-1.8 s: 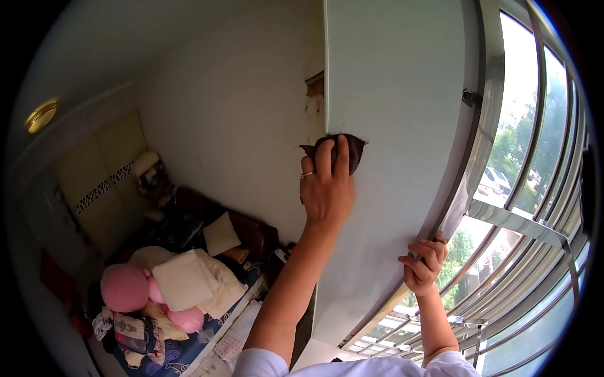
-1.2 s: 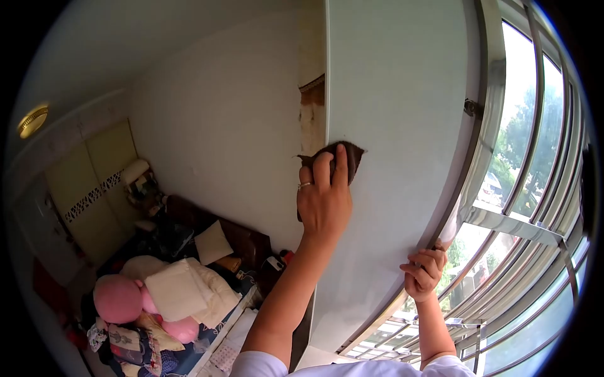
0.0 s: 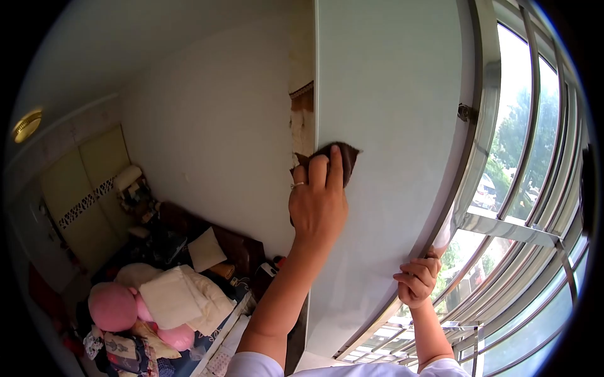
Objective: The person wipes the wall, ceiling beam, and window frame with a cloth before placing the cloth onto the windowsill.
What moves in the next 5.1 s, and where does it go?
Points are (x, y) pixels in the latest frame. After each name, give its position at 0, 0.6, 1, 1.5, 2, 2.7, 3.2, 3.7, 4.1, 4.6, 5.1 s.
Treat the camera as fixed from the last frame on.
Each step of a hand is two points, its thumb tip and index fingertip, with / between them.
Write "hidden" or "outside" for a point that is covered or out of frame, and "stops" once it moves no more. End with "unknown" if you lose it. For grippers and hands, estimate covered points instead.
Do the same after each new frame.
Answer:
dark brown cloth: (328, 165) (326, 207) (326, 191) (325, 165) (327, 169) (325, 165) (327, 183) (324, 169) (323, 163) (327, 171) (327, 139)
left hand: (327, 184)/(334, 153) (325, 219)/(329, 191) (323, 203)/(330, 173) (321, 184)/(330, 153) (321, 192)/(331, 160) (318, 189)/(329, 157) (320, 199)/(333, 168) (320, 187)/(330, 156) (318, 183)/(328, 153) (322, 195)/(334, 159) (322, 156)/(333, 121)

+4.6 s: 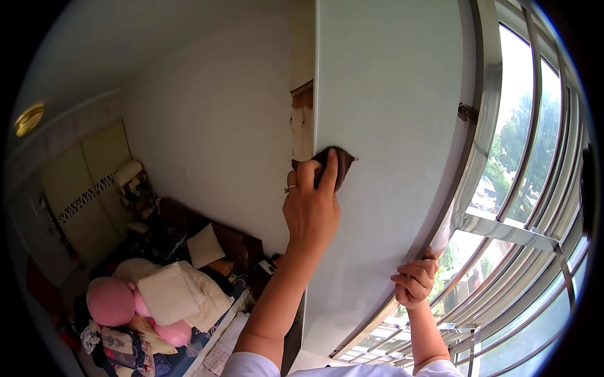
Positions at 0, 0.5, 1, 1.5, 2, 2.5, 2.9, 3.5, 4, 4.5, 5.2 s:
dark brown cloth: (326, 168) (326, 136) (320, 225) (319, 216) (319, 201) (383, 212) (397, 219) (411, 195) (423, 101) outside (322, 227)
left hand: (321, 192)/(333, 156) (321, 153)/(332, 119) (316, 236)/(322, 211) (317, 228)/(323, 204) (317, 220)/(325, 191) (390, 219)/(405, 195) (410, 226)/(426, 206) (418, 208)/(434, 185) (428, 113)/(445, 86) (435, 13)/outside (323, 237)/(326, 212)
right hand: (400, 279)/(396, 279) (399, 280)/(396, 280) (399, 280)/(396, 280) (400, 278)/(397, 279) (397, 278)/(395, 279) (399, 278)/(395, 279) (400, 280)/(396, 279) (400, 278)/(397, 280) (401, 280)/(397, 280) (401, 280)/(398, 281) (392, 256)/(384, 247)

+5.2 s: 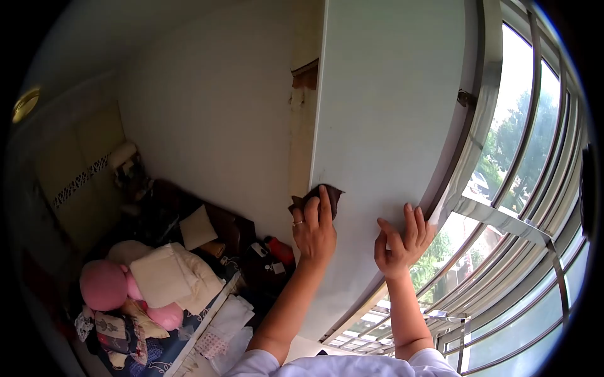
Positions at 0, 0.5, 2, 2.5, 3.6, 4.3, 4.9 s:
dark brown cloth: (319, 203) (319, 190) (314, 187) (315, 193) (316, 184) (317, 182) (315, 202)
left hand: (319, 213)/(323, 188) (322, 198)/(328, 170) (312, 200)/(320, 172) (315, 206)/(323, 181) (313, 200)/(322, 172) (317, 195)/(323, 170) (316, 210)/(321, 184)
right hand: (388, 235)/(380, 225) (380, 231)/(373, 221) (376, 236)/(367, 227) stops

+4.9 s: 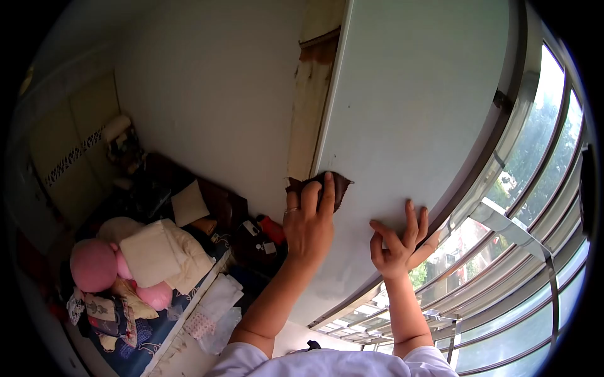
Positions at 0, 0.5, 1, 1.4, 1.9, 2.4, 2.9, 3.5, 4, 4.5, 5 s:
dark brown cloth: (320, 191) (317, 176) (319, 171) (323, 172) (325, 191) (327, 178) (358, 189) (334, 116) (333, 78) (313, 210) (320, 193)
left hand: (320, 199)/(329, 171) (314, 192)/(326, 162) (315, 187)/(328, 158) (320, 192)/(332, 160) (320, 199)/(334, 171) (324, 193)/(338, 163) (362, 202)/(379, 175) (323, 132)/(348, 99) (325, 90)/(346, 57) (311, 216)/(324, 192) (314, 204)/(328, 175)

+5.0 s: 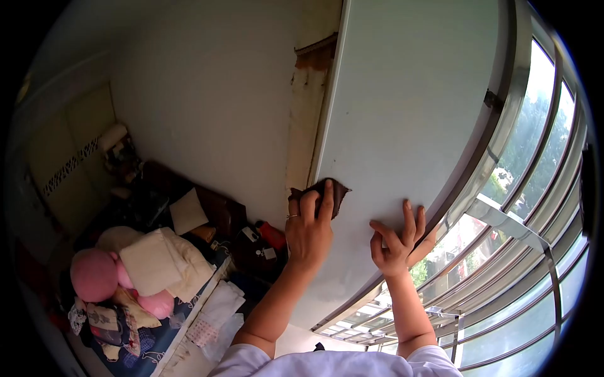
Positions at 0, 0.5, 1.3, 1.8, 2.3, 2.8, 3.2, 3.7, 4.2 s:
dark brown cloth: (321, 197) (324, 180) (327, 183) (327, 167) (329, 168) (333, 180) (324, 190) (322, 200) (325, 179)
left hand: (314, 207)/(327, 179) (321, 196)/(333, 167) (327, 202)/(331, 167) (325, 172)/(328, 144) (325, 173)/(330, 148) (326, 183)/(335, 156) (317, 193)/(325, 165) (312, 210)/(325, 182) (317, 192)/(333, 161)

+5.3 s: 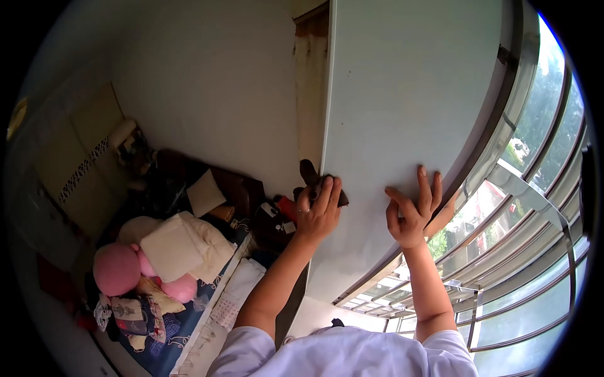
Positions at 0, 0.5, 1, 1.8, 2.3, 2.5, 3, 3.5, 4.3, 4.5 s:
dark brown cloth: (320, 186) (323, 244) (334, 253) (328, 228) (372, 260) (362, 277) (306, 358) outside outside outside
left hand: (333, 198)/(335, 180) (318, 253)/(320, 239) (332, 245)/(330, 240) (331, 230)/(327, 229) (375, 265)/(372, 264) (364, 279)/(361, 276) (294, 352)/(292, 356) outside outside outside
right hand: (399, 201)/(392, 190) (401, 199)/(391, 190) (400, 202)/(389, 193) (397, 202)/(386, 197) (392, 202)/(383, 199) (391, 202)/(382, 198) (394, 200)/(390, 190) (290, 296)/(281, 291) outside (278, 372)/(275, 371)

